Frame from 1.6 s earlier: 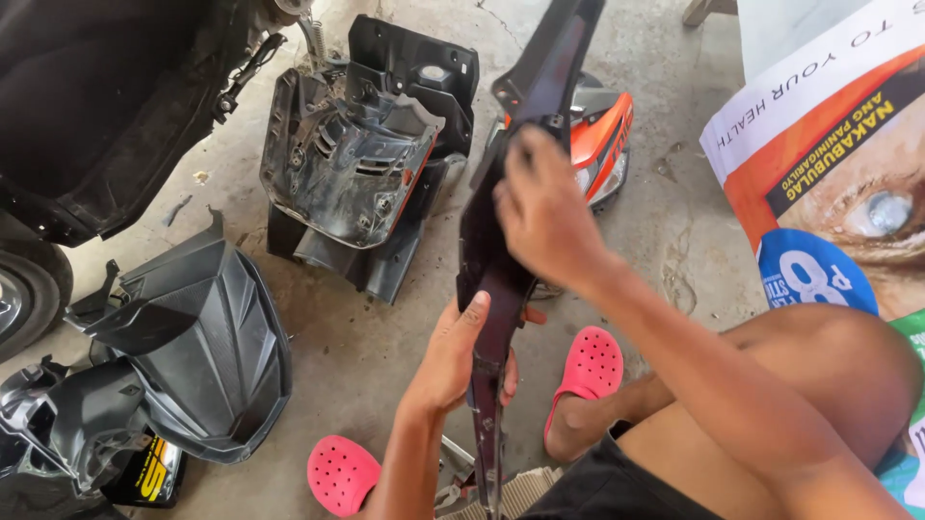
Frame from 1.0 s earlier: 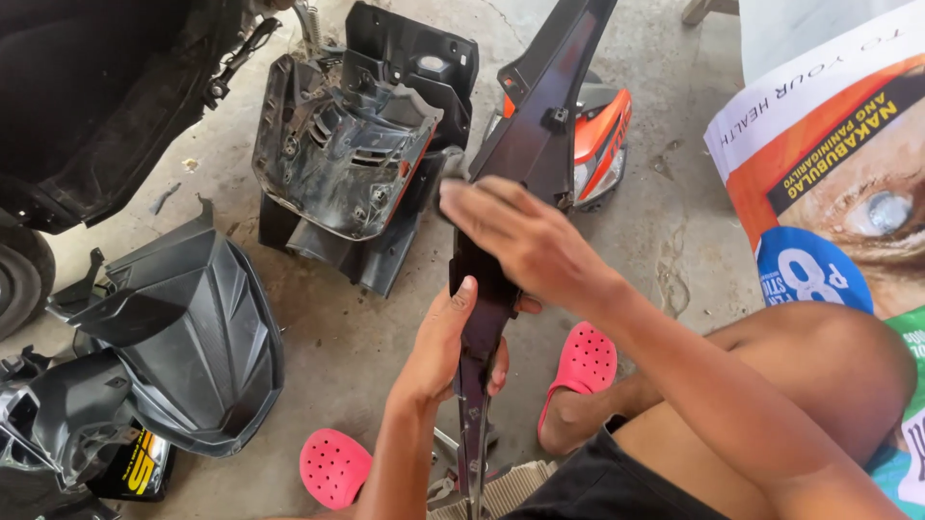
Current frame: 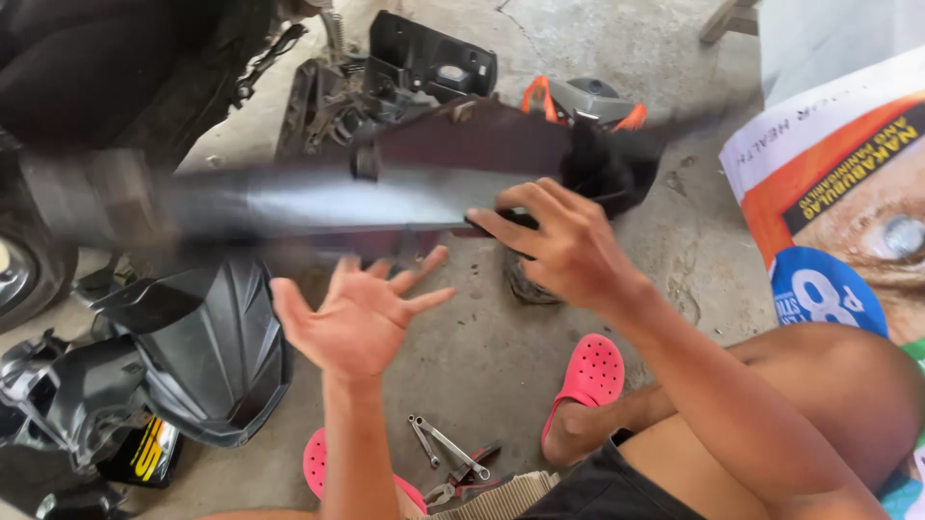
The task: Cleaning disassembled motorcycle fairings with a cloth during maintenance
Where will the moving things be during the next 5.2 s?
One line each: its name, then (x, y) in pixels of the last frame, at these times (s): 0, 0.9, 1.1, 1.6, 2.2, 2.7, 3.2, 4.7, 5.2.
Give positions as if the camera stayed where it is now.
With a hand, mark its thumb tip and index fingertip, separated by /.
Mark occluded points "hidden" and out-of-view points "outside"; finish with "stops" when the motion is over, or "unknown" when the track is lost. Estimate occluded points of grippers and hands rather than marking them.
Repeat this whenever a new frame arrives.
long dark fairing panel: (419, 181) (540, 173) (512, 152) (481, 152) (478, 130) (472, 148) (464, 141) (448, 139) (384, 131)
black cloth: (517, 221) (616, 164) (608, 165) (465, 279) (463, 239) (457, 299) (459, 261) (479, 227) (463, 332)
left hand: (287, 286)/(368, 219) (432, 350)/(516, 302) (440, 308)/(504, 281) (430, 276)/(484, 280) (414, 259)/(490, 274) (428, 267)/(481, 281) (427, 263)/(478, 268) (458, 271)/(430, 232) (400, 260)/(395, 218)
right hand: (516, 228)/(475, 217) (604, 169)/(582, 154) (595, 188)/(586, 131) (475, 304)/(471, 254) (469, 250)/(456, 226) (457, 302)/(450, 281) (463, 270)/(450, 262) (483, 252)/(473, 234) (460, 344)/(454, 334)

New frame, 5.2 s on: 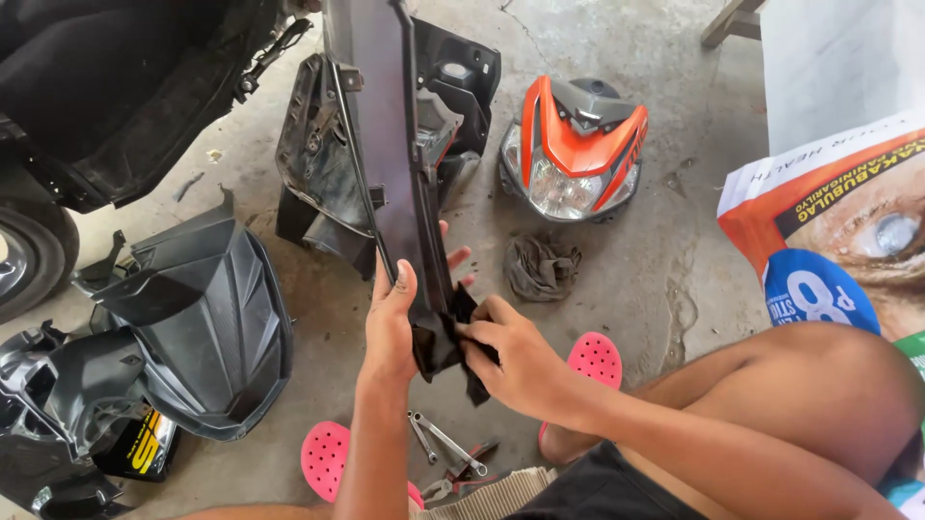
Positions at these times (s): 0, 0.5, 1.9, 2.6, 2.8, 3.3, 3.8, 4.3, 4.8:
long dark fairing panel: (387, 130) (418, 144) (399, 161) (425, 151) (414, 147) (524, 165) (516, 210) (482, 292) (508, 298)
black cloth: (465, 332) (469, 313) (436, 356) (470, 373) (484, 344) (508, 248) (544, 178) (513, 256) (523, 207)
left hand: (403, 260)/(397, 218) (417, 265)/(415, 228) (409, 257)/(386, 217) (431, 263)/(406, 219) (437, 264)/(403, 217) (490, 298)/(486, 240) (496, 317)/(496, 253) (458, 292)/(459, 242) (479, 338)/(472, 251)
right hand: (462, 345)/(455, 335) (475, 297)/(472, 293) (459, 371)/(445, 360) (460, 364)/(479, 343) (479, 347)/(490, 315) (522, 237)/(512, 217) (547, 174)/(554, 158) (516, 246)/(514, 237) (525, 232)/(522, 218)

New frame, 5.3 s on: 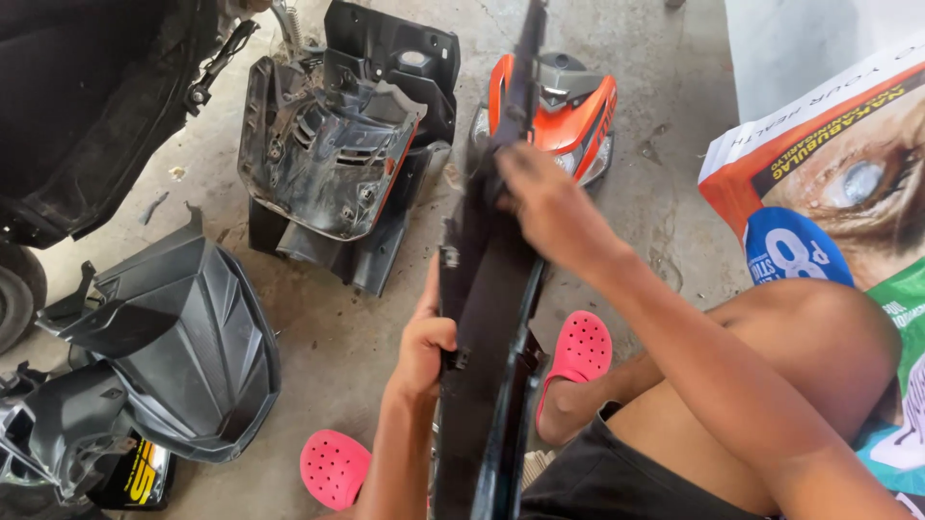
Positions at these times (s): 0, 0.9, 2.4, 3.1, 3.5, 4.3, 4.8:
long dark fairing panel: (488, 289) (445, 177) (531, 153) (477, 148) (490, 139) (462, 146) (445, 129)
black cloth: (494, 181) (467, 248) (481, 201) (455, 249) (462, 230) (442, 271) (508, 229)
left hand: (451, 343)/(441, 252) (480, 300)/(428, 223) (461, 299)/(479, 265) (451, 291)/(463, 244) (470, 292)/(474, 245) (446, 284)/(456, 269) (436, 287)/(429, 228)
right hand: (505, 204)/(494, 169) (457, 247)/(433, 216) (481, 214)/(474, 200) (478, 252)/(455, 210) (468, 232)/(473, 208) (456, 274)/(443, 257) (534, 165)/(494, 186)

